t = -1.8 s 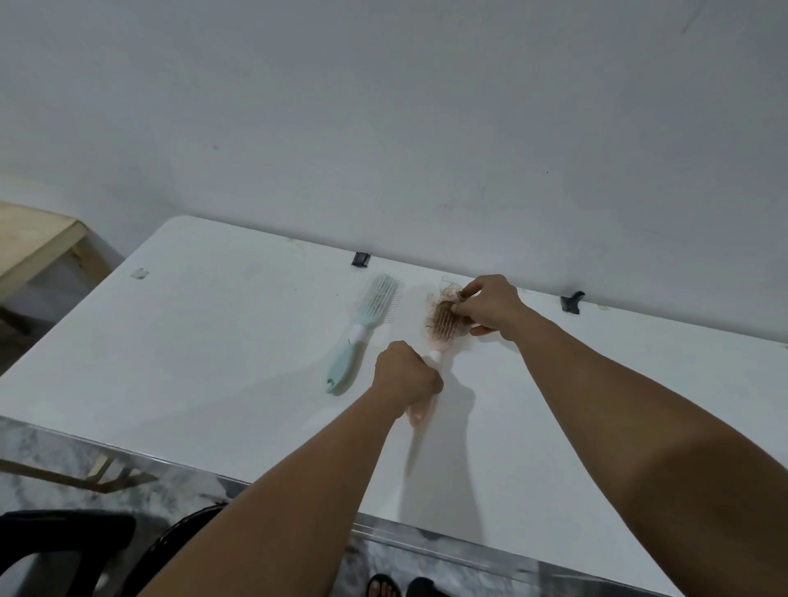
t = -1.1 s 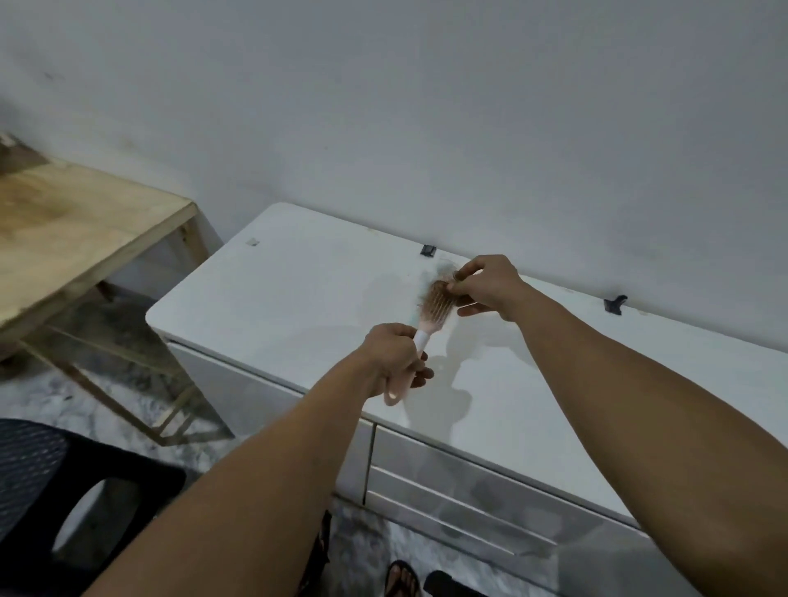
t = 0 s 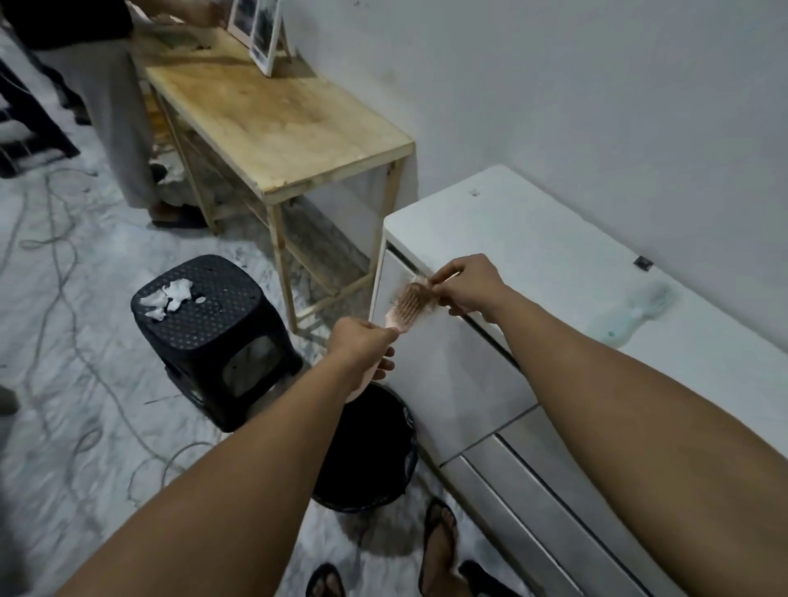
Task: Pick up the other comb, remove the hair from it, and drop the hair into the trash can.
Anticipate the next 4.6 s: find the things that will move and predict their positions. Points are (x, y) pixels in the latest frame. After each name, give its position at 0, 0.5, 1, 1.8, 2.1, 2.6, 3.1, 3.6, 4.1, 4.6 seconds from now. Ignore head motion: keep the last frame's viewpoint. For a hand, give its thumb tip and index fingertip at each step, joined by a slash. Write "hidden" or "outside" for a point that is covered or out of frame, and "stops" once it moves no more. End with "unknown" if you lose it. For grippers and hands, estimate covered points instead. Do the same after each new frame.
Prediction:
pink hairbrush: (394, 326) (355, 348) (341, 395) (359, 467) (350, 475) (333, 475) (348, 467) (334, 468) stops
clump of brown hair: (411, 300) (365, 318) (352, 376) (375, 465) (369, 456) (367, 438) (362, 454) (362, 439) (369, 466) (367, 459)
left hand: (402, 331)/(395, 344) (359, 341)/(360, 358) (346, 391)/(348, 403) (364, 457)/(367, 476) (350, 466)/(352, 487) (333, 465)/(336, 485) (349, 453)/(354, 475) (333, 455)/(340, 476) (341, 455)/(344, 475) (339, 454)/(344, 472)
right hand: (436, 294)/(434, 288) (369, 307)/(376, 306) (349, 358)/(350, 355) (364, 436)/(363, 433) (366, 420)/(367, 421) (391, 399)/(392, 405) (360, 456)/(356, 421) (390, 416)/(388, 420) (379, 447)/(360, 422) (364, 436)/(370, 449)

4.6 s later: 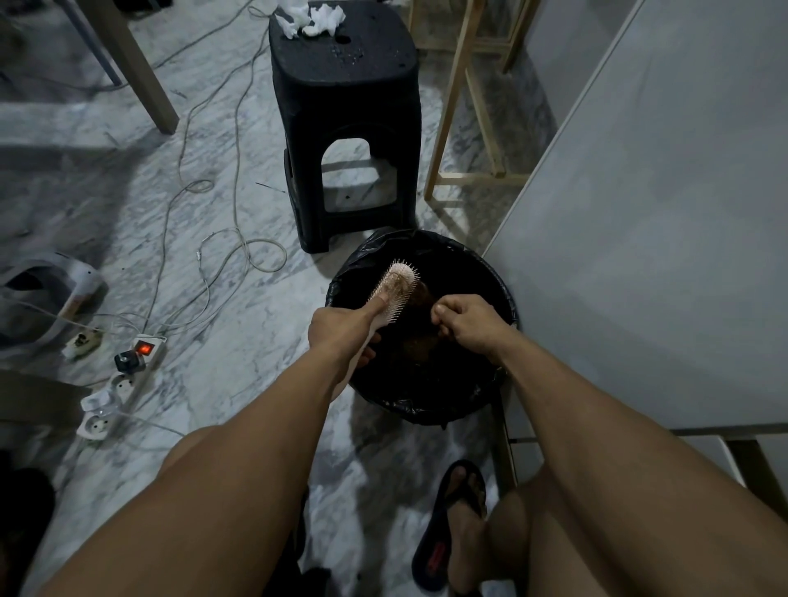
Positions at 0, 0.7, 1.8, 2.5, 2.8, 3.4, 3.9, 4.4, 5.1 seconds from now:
pink hairbrush: (378, 313) (357, 308) (366, 305) (387, 317) (375, 315) (369, 310) (375, 308) (390, 316) (381, 312)
clump of brown hair: (421, 310) (445, 338) (418, 353) stops
left hand: (388, 291)/(380, 326) (367, 286)/(359, 322) (376, 286)/(370, 317) (398, 307)/(392, 328) (383, 301)/(376, 325) (375, 293)/(366, 320) (382, 293)/(372, 319) (409, 294)/(390, 323) (397, 302)/(381, 332)
right hand: (438, 307)/(435, 326) (505, 315)/(511, 303) (503, 319)/(495, 324) (441, 300)/(440, 299) (471, 292)/(467, 295) (503, 303)/(496, 305) (464, 306)/(459, 307) (418, 320)/(412, 309) (464, 314)/(460, 315)

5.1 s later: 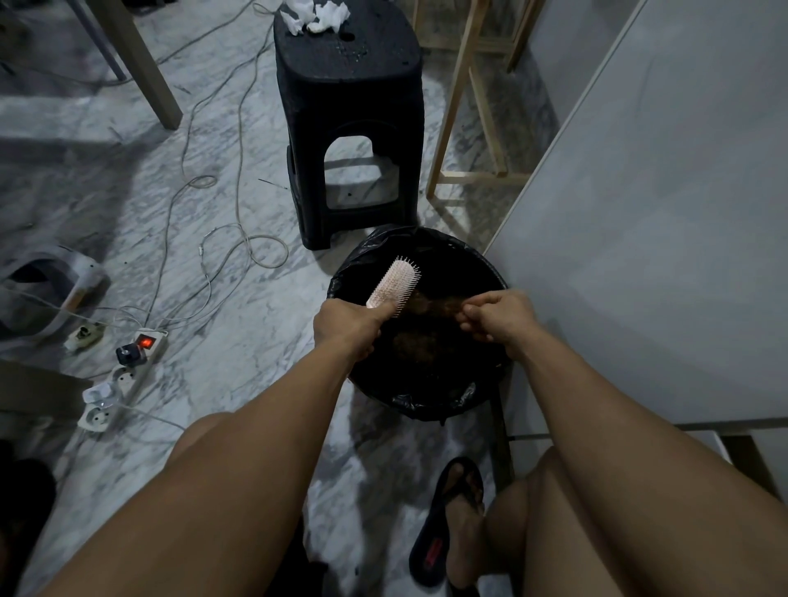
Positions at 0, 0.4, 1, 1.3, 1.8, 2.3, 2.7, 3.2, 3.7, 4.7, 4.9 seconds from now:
pink hairbrush: (382, 308) (372, 299) (391, 305) (380, 303) (388, 306) (392, 304) (383, 300) (393, 305) (402, 306) (390, 290) (399, 294)
left hand: (397, 298)/(382, 328) (394, 289)/(379, 320) (397, 313)/(393, 324) (385, 308)/(387, 309) (391, 311)/(389, 306) (397, 310)/(394, 304) (386, 306)/(386, 302) (392, 306)/(392, 309) (404, 310)/(396, 309) (389, 292)/(386, 289) (401, 295)/(399, 292)
right hand: (464, 311)/(460, 312) (501, 319)/(506, 317) (421, 311)/(410, 315) (457, 291)/(449, 298) (439, 321)/(439, 283) (419, 312)/(416, 306) (467, 307)/(458, 310) (441, 325)/(437, 295) (422, 315)/(419, 319) (428, 322)/(429, 277) (406, 313)/(395, 297)

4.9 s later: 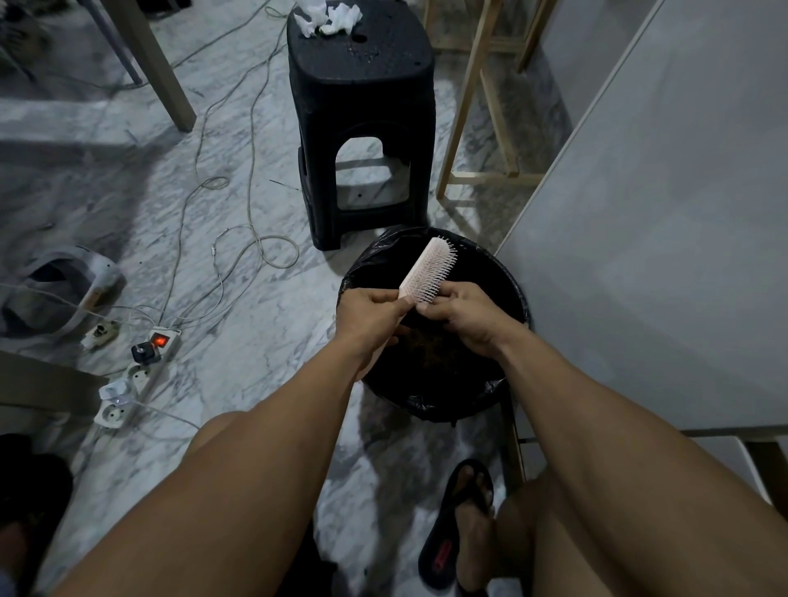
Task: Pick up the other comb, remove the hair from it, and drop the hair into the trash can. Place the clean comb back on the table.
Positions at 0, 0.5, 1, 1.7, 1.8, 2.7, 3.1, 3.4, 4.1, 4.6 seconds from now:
pink hairbrush: (411, 294) (407, 299) (407, 316) (411, 304) (411, 305) (415, 312) (432, 250) (471, 108) hidden hidden
left hand: (413, 296)/(411, 293) (408, 301)/(402, 295) (410, 314)/(409, 314) (408, 306)/(413, 321) (408, 305)/(412, 321) (413, 326)/(417, 325) (433, 263)/(422, 252) (455, 123)/(450, 110) unknown
right hand: (417, 313)/(406, 297) (450, 296)/(447, 296) (439, 280)/(429, 273) (457, 267)/(454, 269) (475, 263)/(470, 267) (445, 272)/(443, 257) (479, 215)/(480, 201) (565, 74)/(572, 57) unknown

